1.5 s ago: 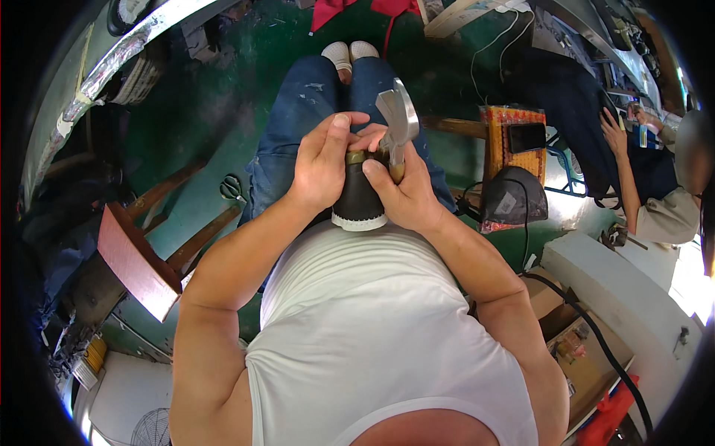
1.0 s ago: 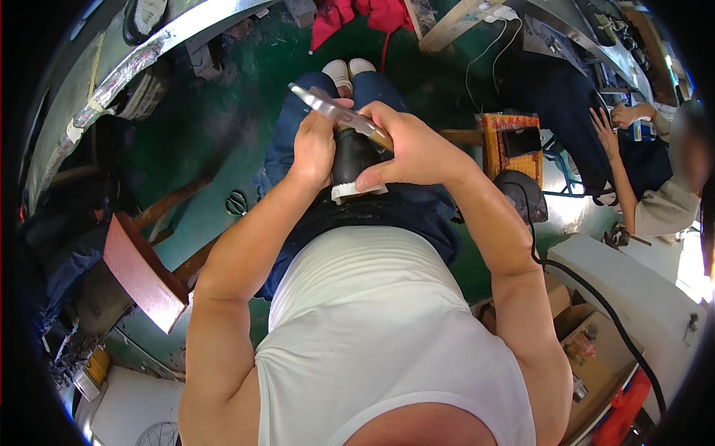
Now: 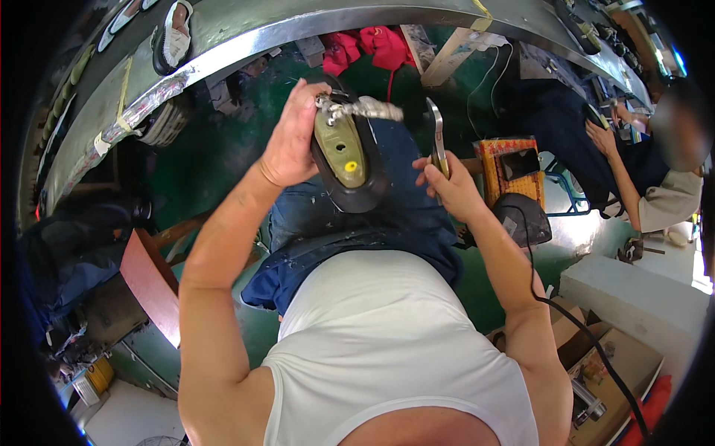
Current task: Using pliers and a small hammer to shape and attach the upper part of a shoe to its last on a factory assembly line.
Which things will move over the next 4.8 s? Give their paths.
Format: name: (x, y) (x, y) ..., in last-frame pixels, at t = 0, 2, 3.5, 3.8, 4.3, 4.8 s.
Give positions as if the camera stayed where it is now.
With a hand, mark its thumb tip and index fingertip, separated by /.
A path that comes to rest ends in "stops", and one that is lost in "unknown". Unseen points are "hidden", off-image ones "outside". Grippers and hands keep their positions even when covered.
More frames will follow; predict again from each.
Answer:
metal lasting pliers with hammer head: (438, 143) (378, 216) (395, 170) (384, 200) (430, 184) (419, 204)
black shoe on a last: (344, 151) (369, 179) (382, 179) (375, 180) (367, 161) (368, 179)
left hand: (343, 147)/(321, 99) (332, 177)/(346, 178) (378, 221)/(386, 180) (359, 213)/(337, 185) (343, 194)/(339, 140) (356, 189)/(348, 173)
right hand: (426, 167)/(423, 162) (400, 231)/(398, 221) (405, 187)/(415, 189) (396, 215)/(407, 216) (431, 206)/(426, 214) (432, 232)/(432, 228)

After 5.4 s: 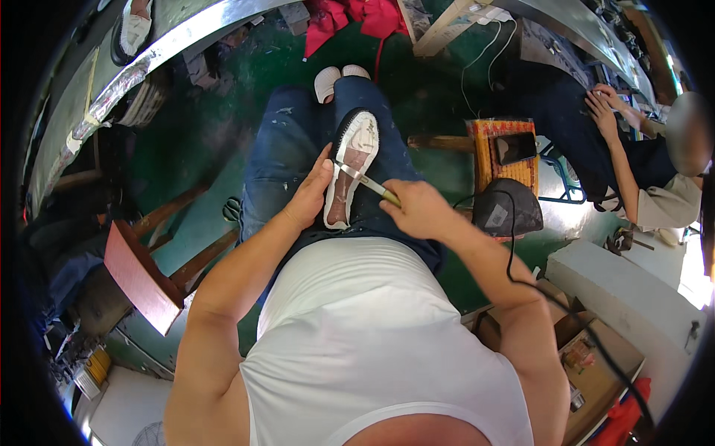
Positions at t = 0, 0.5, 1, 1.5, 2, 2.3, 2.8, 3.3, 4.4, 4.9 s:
metal lasting pliers with hammer head: (369, 183) (387, 174) (383, 134) (371, 163) (405, 153) (395, 161) (395, 157) (399, 157) (403, 130) (399, 149)
black shoe on a last: (351, 167) (359, 163) (357, 161) (352, 171) (326, 156) outside hidden hidden outside outside
black shoe on a last: (132, 29) (132, 29) (132, 29) (132, 29) (132, 29) (132, 29) (132, 29) hidden (122, 60) (176, 50)
left hand: (327, 158)/(333, 146) (352, 166)/(349, 127) (350, 170)/(336, 132) (341, 199)/(330, 154) (303, 180)/(306, 152) outside outside unknown
right hand: (384, 210)/(389, 199) (392, 200)/(389, 199) (391, 147)/(396, 166) (383, 183)/(400, 183) (410, 163)/(396, 174) (402, 169)/(389, 184) (404, 163)/(387, 182) (412, 159)/(393, 182) (415, 129)/(395, 156) (408, 153)/(388, 171)

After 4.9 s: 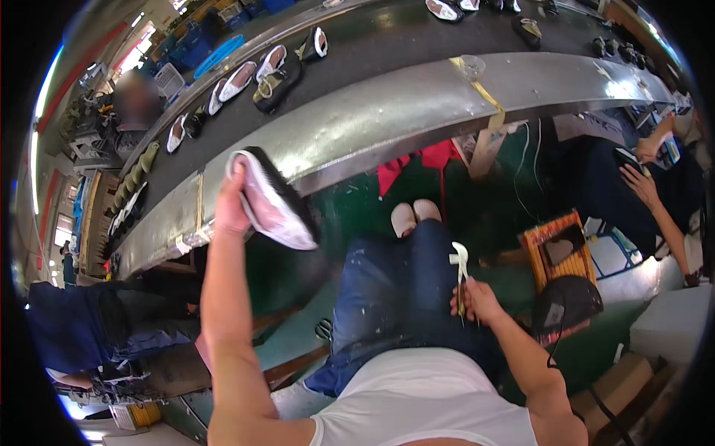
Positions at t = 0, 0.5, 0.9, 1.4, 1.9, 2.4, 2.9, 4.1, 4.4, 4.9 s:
metal lasting pliers with hammer head: (461, 274) (450, 306) (430, 301) (428, 295) (430, 309) (421, 285) (428, 287) (457, 317) (447, 315) (429, 319)
black shoe on a last: (274, 201) (402, 297) (405, 297) (404, 299) (411, 349) (413, 331) (423, 316) (432, 293) (436, 296) (430, 288)
left hand: (237, 166)/(252, 157) (398, 276)/(397, 253) (397, 274)/(398, 254) (396, 267)/(397, 252) (413, 376)/(393, 318) (416, 352)/(392, 302) (405, 285)/(411, 283) (425, 326)/(413, 289) (409, 308)/(412, 291) (387, 282)/(409, 286)
right hand: (469, 276)/(455, 294) (453, 335)/(451, 329) (430, 322)/(425, 322) (442, 321)/(443, 312) (418, 339)/(417, 314) (414, 322)/(417, 295) (425, 338)/(427, 287) (469, 335)/(467, 324) (466, 332)/(463, 316) (441, 335)/(445, 326)

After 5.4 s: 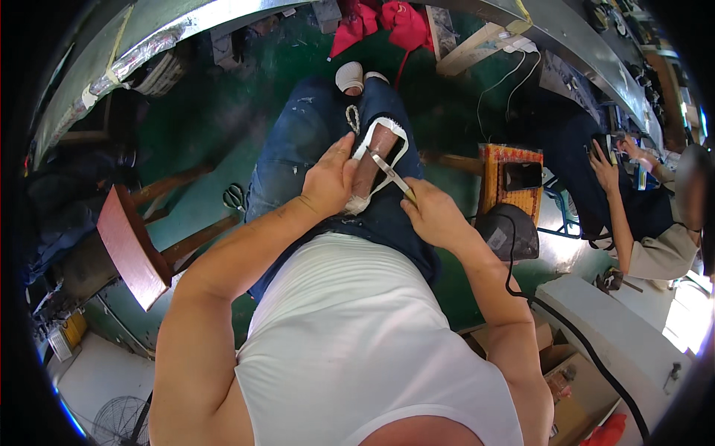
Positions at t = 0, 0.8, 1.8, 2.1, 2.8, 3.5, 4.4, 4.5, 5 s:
metal lasting pliers with hammer head: (392, 175) (395, 144) (416, 175) (440, 175) (397, 186) (397, 170) (425, 177) (424, 155) (408, 153)
black shoe on a last: (374, 163) (373, 162) (372, 153) (364, 158) (371, 174) (360, 179) stops
left hand: (353, 161)/(349, 135) (375, 195)/(350, 129) (341, 186)/(339, 128) (403, 104)/(379, 81) (352, 165)/(351, 166) (352, 137)/(363, 146) (381, 142)/(374, 140) (379, 147)/(366, 141) (377, 151)/(357, 145)
right hand: (408, 202)/(410, 183) (402, 163)/(402, 166) (418, 201)/(411, 199) (431, 203)/(425, 193) (401, 214)/(402, 216) (410, 190)/(423, 191) (432, 195)/(423, 203) (432, 171)/(424, 180) (411, 173)/(419, 187)

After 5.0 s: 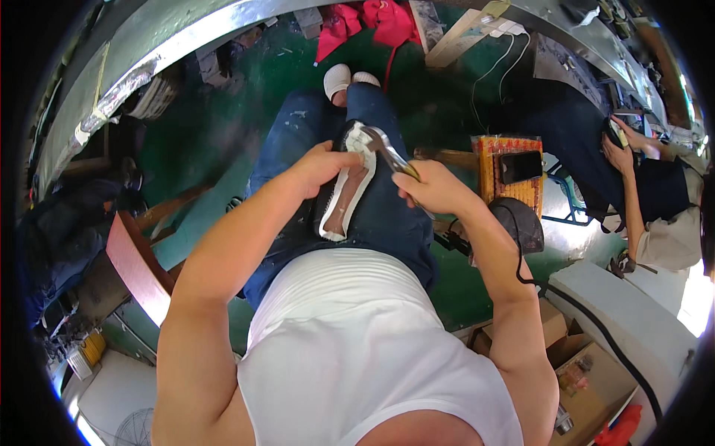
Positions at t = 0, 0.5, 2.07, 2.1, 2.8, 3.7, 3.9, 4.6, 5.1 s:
metal lasting pliers with hammer head: (391, 157) (378, 204) (398, 176) (398, 173) (410, 131) (396, 158) (398, 178) (414, 200) (351, 203)
black shoe on a last: (349, 182) (350, 183) outside outside outside outside outside hidden hidden
black shoe on a last: hidden hidden hidden hidden hidden hidden (168, 34) (337, 182) (324, 193)
left hand: (360, 158)/(343, 152) (366, 158)/(355, 150) outside outside unknown
right hand: (395, 178)/(407, 191) (397, 219)/(402, 212) (407, 190)/(395, 209) (407, 188)/(394, 208) (424, 148)/(410, 177) (407, 170)/(393, 194) (407, 184)/(392, 207) (401, 219)/(399, 203) (359, 220)/(352, 211)

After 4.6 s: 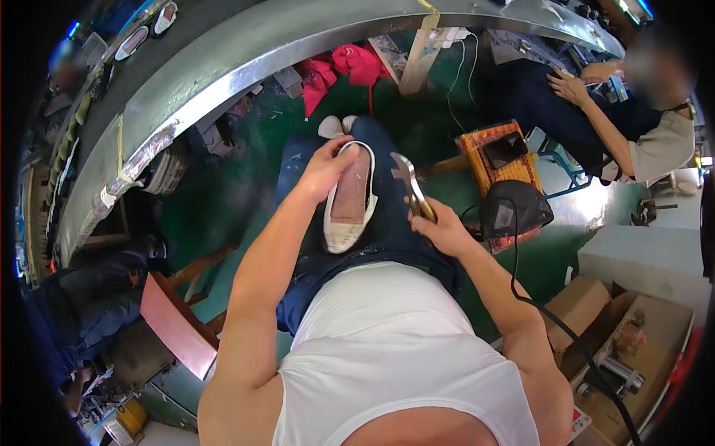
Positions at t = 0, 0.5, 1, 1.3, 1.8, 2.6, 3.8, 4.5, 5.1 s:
metal lasting pliers with hammer head: (414, 188) (361, 198) (358, 183) (376, 201) (412, 174) (395, 231) (395, 231) (395, 231) (422, 232)
black shoe on a last: (350, 197) (340, 199) (337, 197) (335, 191) (333, 172) (337, 180) (365, 186) (365, 158) (360, 196)
left hand: (356, 150)/(351, 136) (327, 173)/(324, 148) (324, 171)/(319, 148) (330, 177)/(314, 146) (352, 215)/(315, 143) (359, 216)/(322, 153) (333, 157)/(339, 158) (364, 196)/(339, 139) (347, 195)/(351, 188)
right hand: (413, 218)/(408, 207) (376, 225)/(369, 220) (374, 197)/(376, 189) (400, 225)/(386, 208) (417, 213)/(410, 196) (401, 224)/(401, 213) (380, 185)/(385, 204) (379, 171)/(369, 125) (446, 245)/(441, 230)

